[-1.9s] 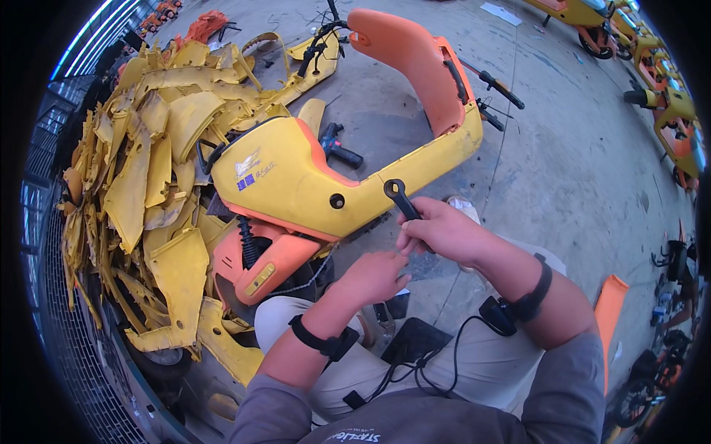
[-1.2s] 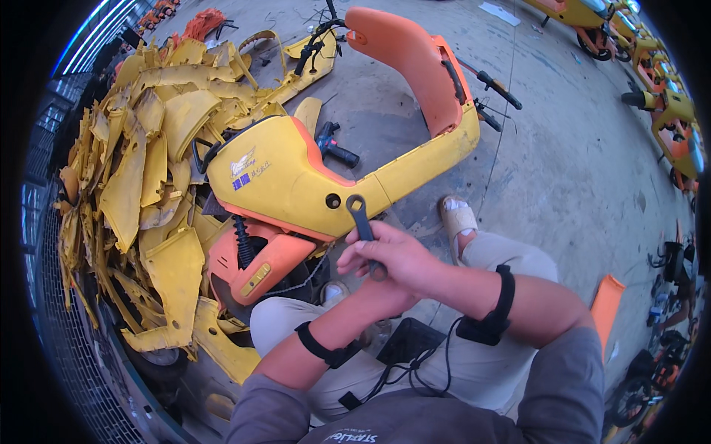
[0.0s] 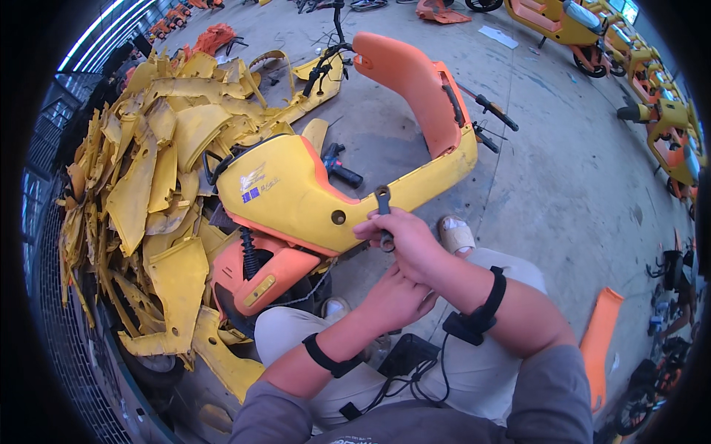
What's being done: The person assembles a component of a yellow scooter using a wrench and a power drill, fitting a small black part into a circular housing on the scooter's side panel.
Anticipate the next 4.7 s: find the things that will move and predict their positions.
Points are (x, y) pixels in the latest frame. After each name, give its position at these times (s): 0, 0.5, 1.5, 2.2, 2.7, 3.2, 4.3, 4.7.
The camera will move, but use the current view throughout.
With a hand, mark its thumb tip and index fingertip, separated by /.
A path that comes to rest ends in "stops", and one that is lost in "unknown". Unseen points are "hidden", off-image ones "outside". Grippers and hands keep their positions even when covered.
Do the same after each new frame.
black metal crank arm with ring ends: (384, 218) (398, 221) (349, 250) (382, 233) (378, 234) (374, 237) (395, 220) (401, 222)
left hand: (433, 296)/(442, 271) (430, 299)/(434, 285) (429, 319)/(441, 301) (432, 307)/(439, 298) (429, 308)/(437, 299) unknown
right hand: (376, 216)/(368, 219) (388, 221)/(383, 223) (340, 253)/(336, 259) (374, 233)/(368, 236) (368, 235)/(362, 240) (365, 235)/(360, 241) (386, 223)/(380, 221) (393, 225)/(389, 225)

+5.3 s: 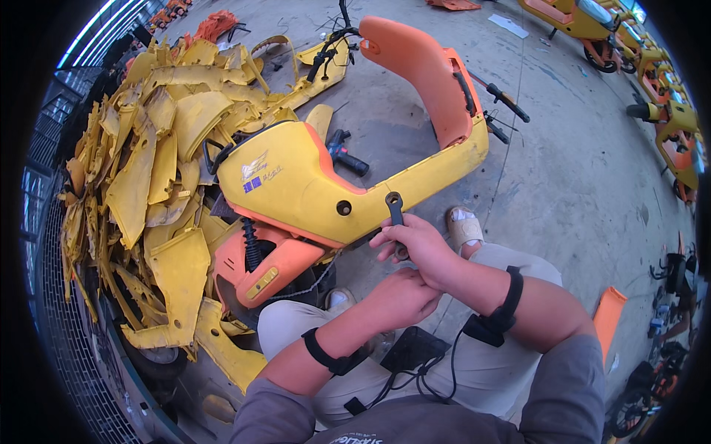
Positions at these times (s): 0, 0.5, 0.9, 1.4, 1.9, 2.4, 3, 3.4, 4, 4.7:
black metal crank arm with ring ends: (398, 225) (386, 231) (380, 239) (373, 241) (367, 249) (360, 254) (355, 254) (354, 255) (373, 252) (376, 247)
left hand: (434, 301)/(440, 292) (433, 302)/(439, 292) (430, 304)/(438, 289) (429, 304)/(437, 287) (426, 311)/(433, 294) (426, 316)/(435, 298) (420, 334)/(416, 313) (420, 335)/(419, 312) (430, 336)/(428, 315) (428, 322)/(430, 307)
right hand: (388, 228)/(383, 228) (375, 239)/(374, 235) (368, 245)/(367, 242) (362, 250)/(361, 246) (357, 261)/(355, 253) (349, 262)/(347, 259) (346, 261)/(344, 259) (346, 264)/(344, 261) (366, 262)/(362, 258) (369, 256)/(365, 251)

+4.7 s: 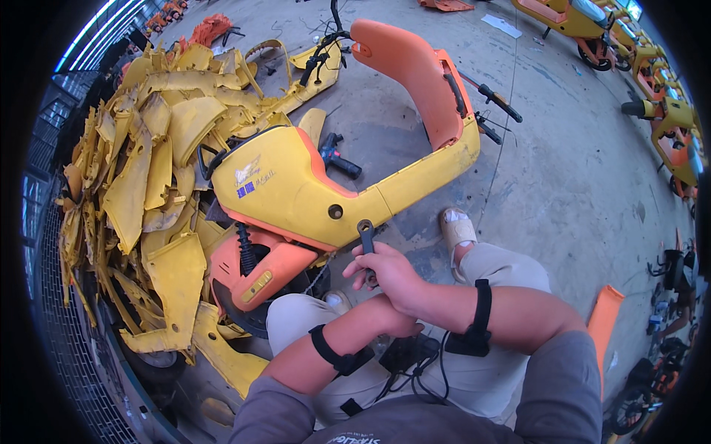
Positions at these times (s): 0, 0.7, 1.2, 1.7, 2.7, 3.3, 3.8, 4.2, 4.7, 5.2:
black metal crank arm with ring ends: (368, 250) (422, 193) (442, 174) (447, 163) (403, 183) (390, 191) (423, 178) (418, 182) (384, 207) (365, 223)
left hand: (422, 324)/(424, 308) (437, 304)/(451, 268) (437, 308)/(467, 275) (440, 289)/(463, 257) (445, 306)/(456, 261) (442, 307)/(447, 260) (429, 299)/(449, 258) (426, 285)/(450, 253) (423, 304)/(431, 266) (424, 312)/(421, 276)
right hand: (361, 258)/(358, 253) (416, 196)/(407, 193) (438, 172)/(428, 170) (441, 160)/(433, 158) (395, 179)/(390, 184) (381, 191)/(371, 193) (414, 175)/(401, 179) (413, 180)/(402, 181) (374, 214)/(372, 212) (358, 233)/(351, 229)

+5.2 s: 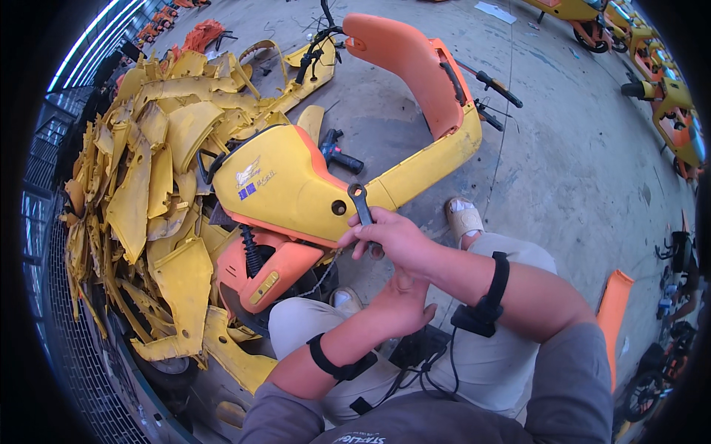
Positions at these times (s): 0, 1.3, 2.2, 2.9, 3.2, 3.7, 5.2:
black metal crank arm with ring ends: (366, 219) (375, 200) (382, 182) (385, 175) (370, 207) (401, 196) (415, 167)
left hand: (432, 306)/(427, 269) (438, 294)/(421, 252) (425, 285)/(405, 237) (436, 284)/(436, 245) (432, 293)/(434, 260) (440, 292)/(444, 258) (423, 248)/(425, 222)
right hand: (359, 229)/(352, 225) (368, 213)/(360, 208) (369, 190)/(370, 188) (374, 184)/(368, 181) (360, 212)/(355, 207) (387, 202)/(385, 200) (412, 156)/(407, 160)

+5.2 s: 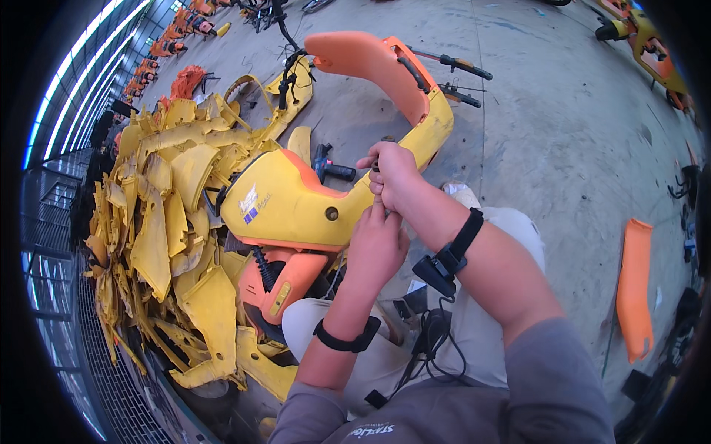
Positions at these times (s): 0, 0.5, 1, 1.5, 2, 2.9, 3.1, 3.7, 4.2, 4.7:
black metal crank arm with ring ends: (379, 162) (381, 163) (365, 174) (374, 170) (366, 172) (365, 167) (369, 165) (379, 162) (377, 172) (375, 171)
left hand: (402, 233)/(398, 208) (396, 238)/(394, 212) (397, 254)/(392, 225) (391, 242)/(388, 218) (390, 255)/(386, 227) (398, 255)/(403, 228) (397, 250)/(403, 225) (406, 239)/(410, 210) (409, 245)/(411, 213) (408, 251)/(414, 226)
right hand: (373, 152)/(370, 158) (374, 156)/(374, 157) (356, 171)/(357, 175) (367, 162)/(367, 165) (360, 161)/(360, 163) (357, 164)/(349, 168) (364, 156)/(351, 160) (381, 149)/(361, 153) (376, 158)/(358, 166) (373, 160)/(357, 167)

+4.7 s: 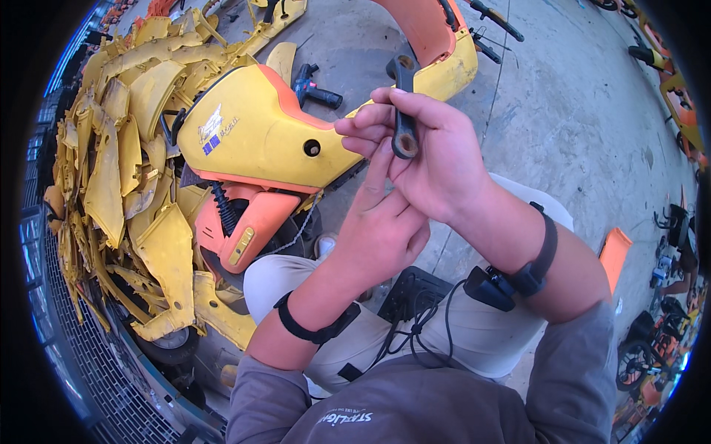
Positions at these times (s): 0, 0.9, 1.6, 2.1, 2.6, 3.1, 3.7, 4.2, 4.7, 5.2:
black metal crank arm with ring ends: (404, 110) (418, 101) (375, 117) (368, 123) (366, 111) (384, 146) (410, 202) (368, 140) (317, 142) (429, 76)
left hand: (417, 221)/(432, 193) (397, 243)/(401, 216) (414, 365)/(421, 347) (384, 341)/(386, 334) (351, 212)/(351, 191) (378, 241)/(379, 215) (391, 234)/(392, 214) (431, 220)/(434, 194) (430, 207)/(431, 194) (403, 201)/(417, 171)
right hand: (403, 93)/(378, 99) (416, 77)/(397, 80) (365, 87)/(346, 100) (360, 92)/(341, 106) (348, 104)/(338, 119) (374, 286)/(379, 261) (400, 213)/(388, 213) (360, 144)/(352, 145) (308, 150)/(303, 157) (418, 69)/(410, 71)

